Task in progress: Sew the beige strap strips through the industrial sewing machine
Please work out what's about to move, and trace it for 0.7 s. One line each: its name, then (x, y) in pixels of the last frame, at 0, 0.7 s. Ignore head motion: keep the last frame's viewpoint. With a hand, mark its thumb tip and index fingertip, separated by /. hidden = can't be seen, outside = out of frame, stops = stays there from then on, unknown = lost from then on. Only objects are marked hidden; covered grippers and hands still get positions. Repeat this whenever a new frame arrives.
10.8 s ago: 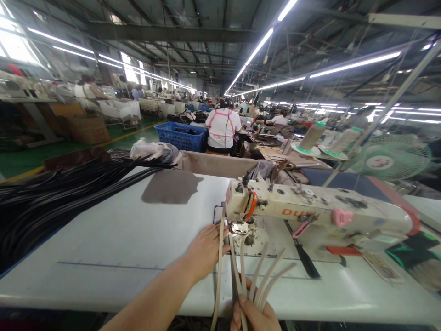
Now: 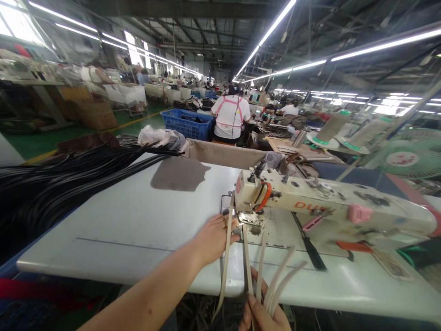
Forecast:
bunch of beige strap strips: (267, 285) (259, 274)
right hand: (249, 288)/(251, 270) (244, 274)/(245, 259)

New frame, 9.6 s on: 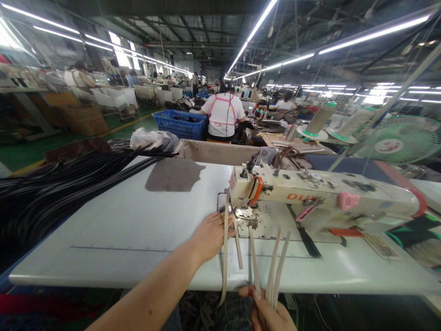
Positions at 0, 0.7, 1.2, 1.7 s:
bunch of beige strap strips: hidden (272, 275) (266, 268) (264, 264)

